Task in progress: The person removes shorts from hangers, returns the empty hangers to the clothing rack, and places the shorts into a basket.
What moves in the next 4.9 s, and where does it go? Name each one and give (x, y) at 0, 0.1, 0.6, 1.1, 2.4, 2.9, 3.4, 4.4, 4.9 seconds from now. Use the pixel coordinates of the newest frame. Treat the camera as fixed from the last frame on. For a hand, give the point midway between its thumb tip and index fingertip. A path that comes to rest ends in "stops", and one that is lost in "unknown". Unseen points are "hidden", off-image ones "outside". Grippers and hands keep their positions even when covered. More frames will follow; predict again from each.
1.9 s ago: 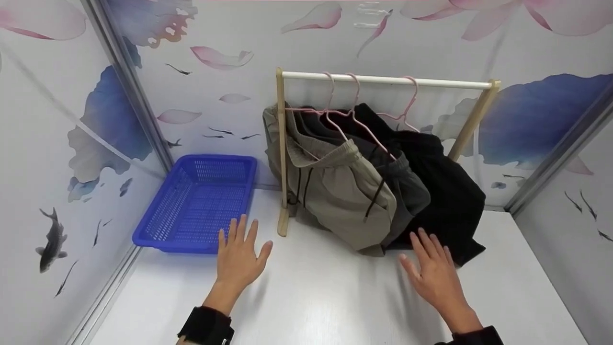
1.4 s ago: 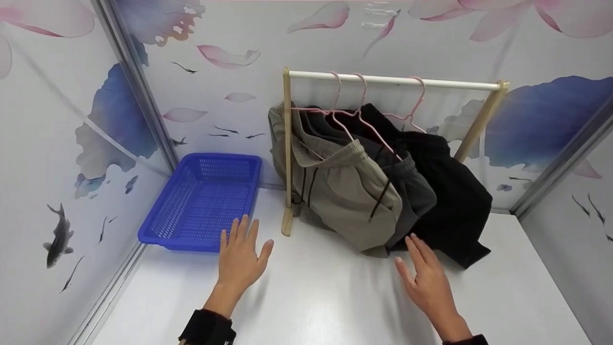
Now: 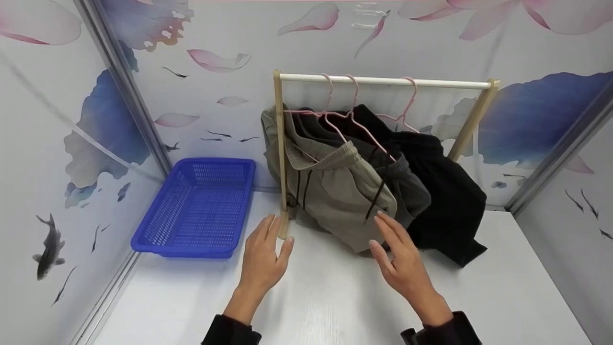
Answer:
right hand: (377, 231) (376, 227) (372, 210) (371, 193) (375, 181) (375, 187) (371, 184) (375, 178) (380, 171)

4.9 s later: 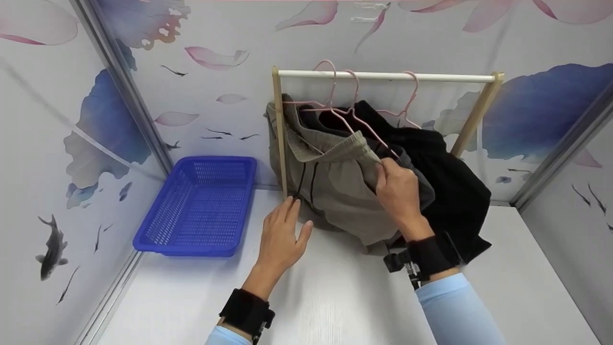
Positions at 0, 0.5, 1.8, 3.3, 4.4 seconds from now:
khaki shorts: (340, 182) (344, 187) (337, 202) (357, 218) (367, 226)
pink hanger: (331, 110) (336, 112) (345, 143) (364, 174) (368, 185)
right hand: (381, 168) (389, 175) (396, 206) (418, 231) (433, 230)

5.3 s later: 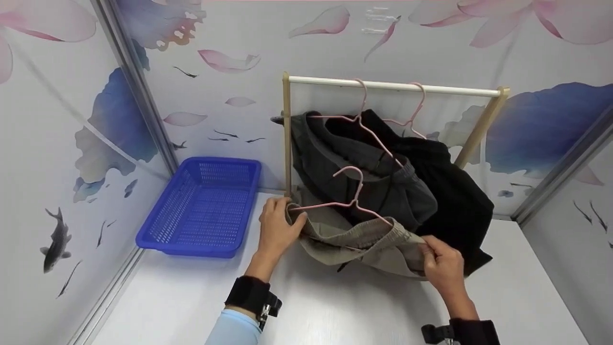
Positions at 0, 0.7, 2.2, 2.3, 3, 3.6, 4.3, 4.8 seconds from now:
khaki shorts: (359, 245) (345, 246) (342, 256) stops
pink hanger: (353, 206) (350, 211) (363, 238) stops
left hand: (304, 208) (301, 213) (312, 232) (312, 232) (303, 227) (301, 228) (291, 226) (287, 227)
right hand: (422, 243) (419, 244) (394, 252) (394, 253) stops

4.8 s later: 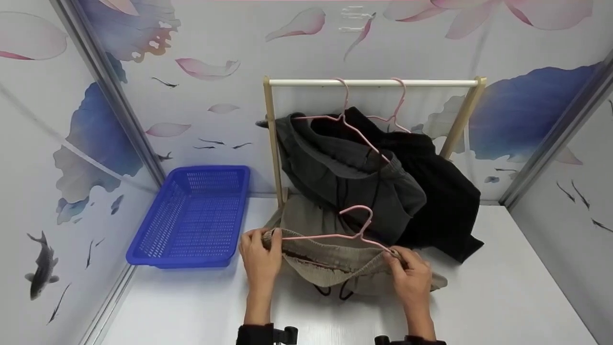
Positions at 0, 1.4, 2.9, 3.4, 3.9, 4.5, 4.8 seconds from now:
left hand: (280, 231) (274, 234) (266, 231) (268, 232) (265, 234) (263, 238) (260, 239)
right hand: (390, 252) (386, 261) (389, 272) (394, 269) stops

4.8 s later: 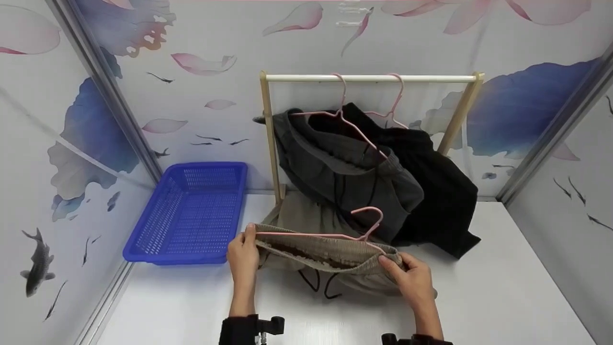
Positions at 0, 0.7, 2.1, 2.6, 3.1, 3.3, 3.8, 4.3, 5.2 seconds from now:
pink hanger: (357, 241) (359, 241) (361, 238) (360, 236) (357, 232) (357, 232) (350, 232) (344, 234) (337, 240)
left hand: (257, 236) (266, 230) (271, 244) (272, 241) (273, 234) (273, 233) (277, 224) (299, 220) (327, 230)
right hand: (391, 263) (394, 265) (399, 263) (395, 261) (393, 258) (391, 258) (384, 256) (377, 254) (370, 253)

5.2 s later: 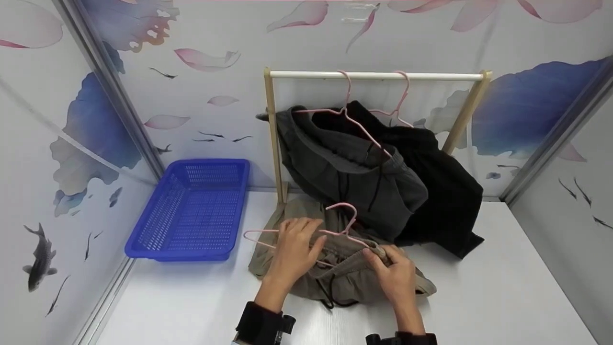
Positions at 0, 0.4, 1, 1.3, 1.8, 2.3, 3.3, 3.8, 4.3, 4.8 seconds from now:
pink hanger: (339, 239) (338, 240) (334, 238) (332, 237) (326, 235) (321, 234) (308, 228) (302, 226) (298, 225) (297, 224)
left hand: (329, 229) (334, 234) (331, 235) (328, 234) (323, 232) (318, 229) (303, 223) (298, 221) (294, 220) (292, 219)
right hand: (373, 252) (370, 251) (373, 247) (373, 249) (375, 248) (380, 249) (387, 246) (391, 246) (394, 246) (399, 248)

